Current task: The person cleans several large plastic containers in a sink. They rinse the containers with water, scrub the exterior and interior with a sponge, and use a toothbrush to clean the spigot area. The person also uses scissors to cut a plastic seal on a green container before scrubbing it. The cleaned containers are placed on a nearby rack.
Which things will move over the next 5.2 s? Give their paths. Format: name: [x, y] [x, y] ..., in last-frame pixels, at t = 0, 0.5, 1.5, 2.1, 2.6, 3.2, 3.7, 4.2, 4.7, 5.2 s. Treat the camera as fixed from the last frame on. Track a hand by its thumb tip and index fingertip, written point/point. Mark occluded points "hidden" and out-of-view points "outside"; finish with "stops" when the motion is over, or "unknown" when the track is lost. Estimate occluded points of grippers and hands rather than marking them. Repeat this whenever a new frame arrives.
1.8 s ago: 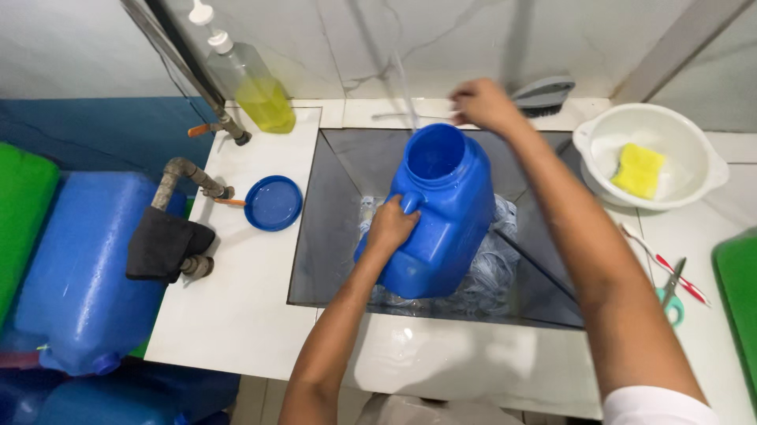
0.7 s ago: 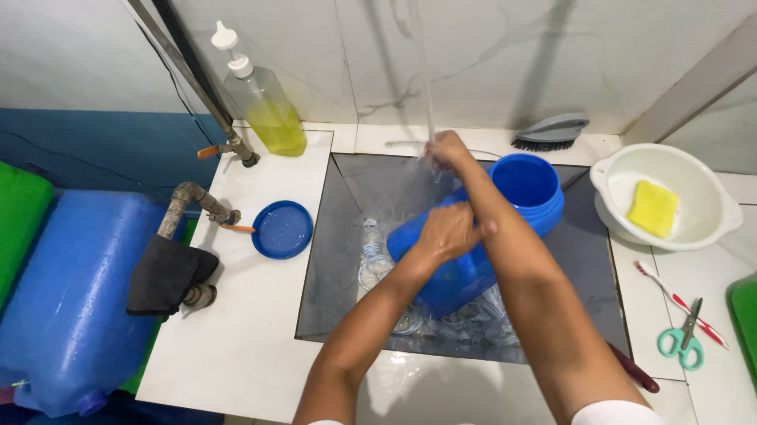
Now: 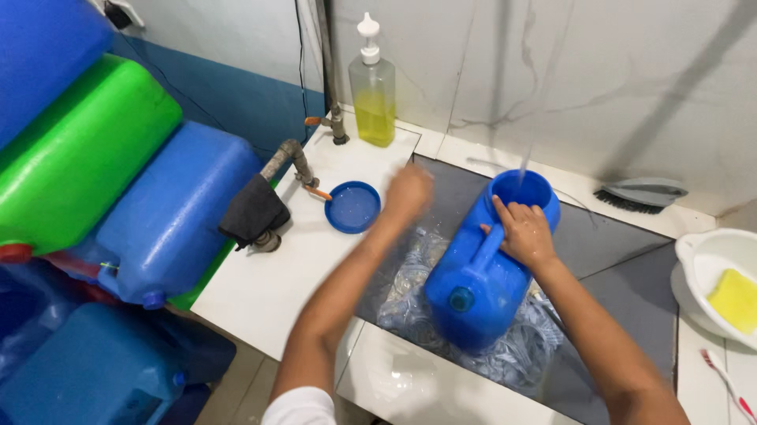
large blue plastic water container: [487, 266] [487, 267] [440, 133] [466, 189] [584, 235] [603, 235] [505, 270] [479, 262] [504, 258] [495, 268]
left hand: [428, 179]/[422, 184] [334, 123]/[315, 107] [317, 222]/[344, 221] [332, 237]/[361, 256] [594, 181]/[587, 107] [504, 139]/[501, 116] [481, 250]/[472, 234] [458, 248]/[444, 238] [492, 228]/[490, 203] [491, 249]/[479, 233]
right hand: [483, 231]/[490, 198] [494, 230]/[504, 200] outside [538, 82]/[566, 67] [580, 240]/[591, 217] [641, 265]/[638, 249] [494, 233]/[506, 188] [504, 175]/[494, 176] [518, 158]/[504, 161] [484, 209]/[488, 237]

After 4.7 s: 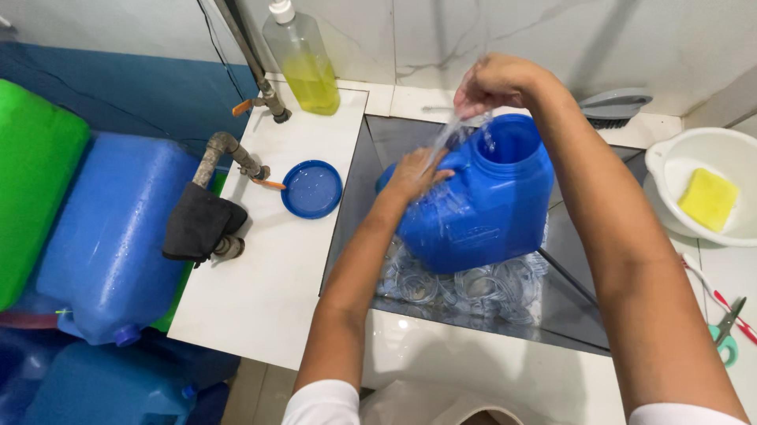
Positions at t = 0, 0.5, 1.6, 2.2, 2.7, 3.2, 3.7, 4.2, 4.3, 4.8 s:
large blue plastic water container: [475, 203] [468, 215] [466, 217] [429, 122] [528, 121] [592, 152] [587, 166] [507, 167] stops
orange valve lever: [270, 184] [270, 184] [270, 184] [270, 184] [270, 184] [230, 156] stops
left hand: [459, 174]/[452, 149] [461, 196]/[447, 182] [459, 177]/[450, 180] [336, 219]/[365, 217] [285, 61]/[291, 51] [220, 126]/[223, 127] [249, 145]/[214, 132] [251, 154]/[212, 136] stops
right hand: [470, 94]/[457, 101] [446, 157]/[456, 185] [461, 184]/[455, 147] outside [537, 157]/[525, 154] [521, 195]/[512, 191] [529, 200]/[521, 192] [520, 198]/[512, 189] stops

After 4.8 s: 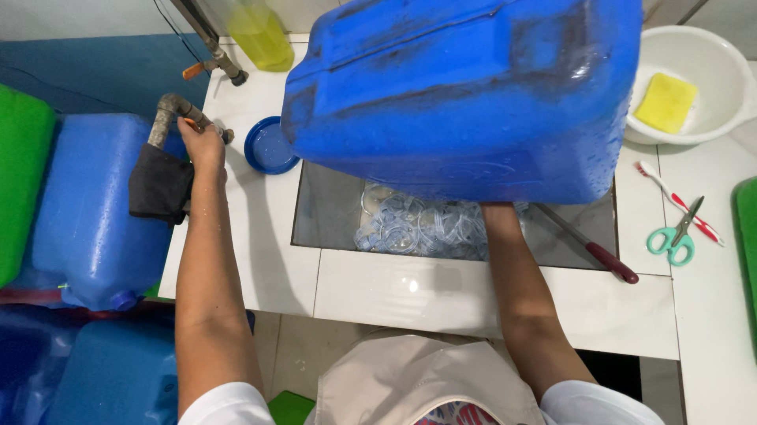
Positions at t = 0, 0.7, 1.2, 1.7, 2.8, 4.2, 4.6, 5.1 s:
large blue plastic water container: [467, 100] [542, 100] [553, 86] [555, 52] [431, 168] [413, 152] [379, 78] [363, 87]
orange valve lever: [190, 124] [197, 124] [225, 140] [232, 138] stops
left hand: [214, 121]/[175, 107] [214, 116]/[172, 98] [265, 137]/[239, 119] [311, 78]/[354, 39] [409, 130]/[394, 122] [347, 164]/[358, 165] [314, 190]/[340, 182] [269, 202]/[289, 198]
right hand: [479, 134]/[474, 124] [479, 138]/[475, 126] [478, 131]/[474, 117] [502, 99]/[497, 77] [392, 83]/[387, 64] [383, 97]/[382, 55] outside outside

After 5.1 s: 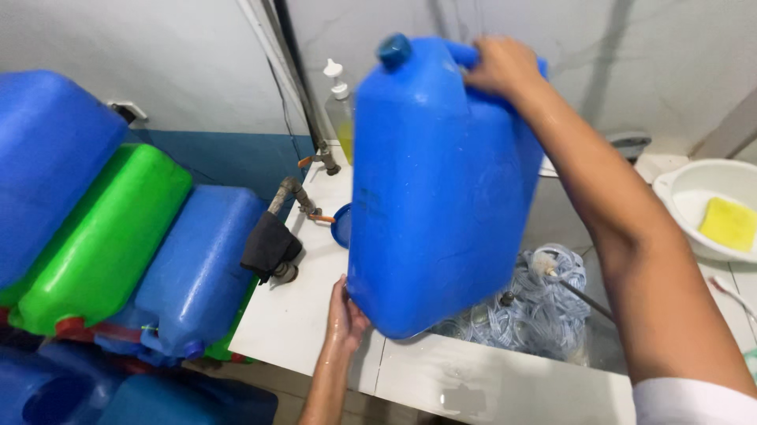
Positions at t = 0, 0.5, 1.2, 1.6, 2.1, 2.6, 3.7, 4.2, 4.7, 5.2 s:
large blue plastic water container: [440, 189] [538, 181] [631, 200] [621, 210] [601, 212] [585, 195] [579, 197] [568, 276] [573, 308] [568, 310]
round blue screw cap: [343, 226] [343, 226] [343, 226] [343, 226] [343, 226] [343, 226] [362, 227] [365, 223] [377, 230] [381, 234]
orange valve lever: [322, 218] [322, 218] [298, 197] [295, 201] [300, 204] hidden [326, 222] stops
left hand: [340, 277]/[356, 276] [394, 104]/[393, 88] [289, 173]/[294, 178] [306, 190]/[290, 185] [310, 194]/[288, 184] [344, 198]/[332, 196] [364, 209]/[365, 198] [388, 230]/[361, 211] [384, 222]/[371, 220] [377, 221]/[368, 216]
right hand: [458, 71]/[477, 54] [545, 218]/[539, 205] [540, 244]/[537, 232] [537, 247]/[534, 234] [533, 248]/[530, 236] [530, 230]/[526, 218] [682, 223]/[686, 209] [616, 268]/[627, 251] [637, 329]/[628, 304] [379, 217]/[384, 220]

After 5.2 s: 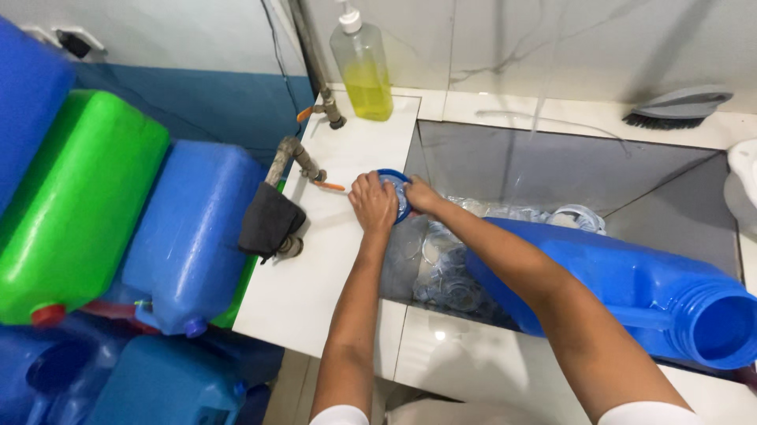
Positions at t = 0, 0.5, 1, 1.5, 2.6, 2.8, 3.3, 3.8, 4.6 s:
large blue plastic water container: [615, 289] [615, 289] [615, 289] [615, 289] [600, 293] [590, 282] [574, 254] outside outside
round blue screw cap: [392, 195] [514, 105] [539, 100] [618, 201] [662, 309] [652, 285] [646, 193] [108, 395] [193, 382]
clear plastic inner lid: [388, 196] [436, 137] [502, 131] [557, 162] hidden hidden hidden hidden hidden
left hand: [387, 180]/[376, 173] [432, 127]/[427, 127] [508, 111]/[531, 116] [579, 138]/[572, 151] [584, 308]/[583, 295] [578, 299]/[571, 284] [550, 255]/[530, 240] outside outside
right hand: [391, 175]/[394, 177] [523, 103]/[528, 111] [548, 132]/[550, 115] [652, 214]/[666, 195] [651, 300]/[674, 266] [674, 270]/[717, 269] [705, 221]/[741, 194] [472, 191]/[468, 172] [254, 304]/[253, 277]

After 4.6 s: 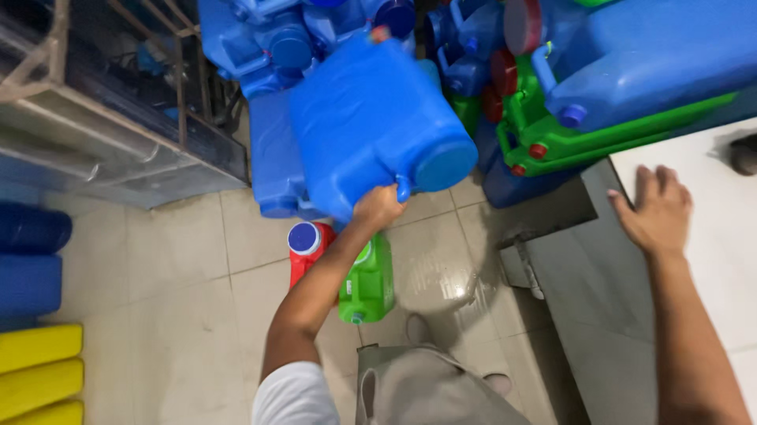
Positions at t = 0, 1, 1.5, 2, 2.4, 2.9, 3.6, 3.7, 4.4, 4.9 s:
large blue plastic water container: [373, 130] [393, 125] [409, 168] [409, 168] hidden hidden hidden hidden hidden hidden
round blue screw cap: [445, 165] [464, 169] [472, 171] hidden hidden hidden hidden hidden hidden hidden
small green container with white label: [365, 279] [365, 279] [366, 287] [411, 299] outside outside outside outside outside outside
left hand: [403, 196]/[398, 196] [412, 192]/[409, 176] [376, 290]/[356, 284] [404, 299]/[397, 288] outside outside outside outside outside outside

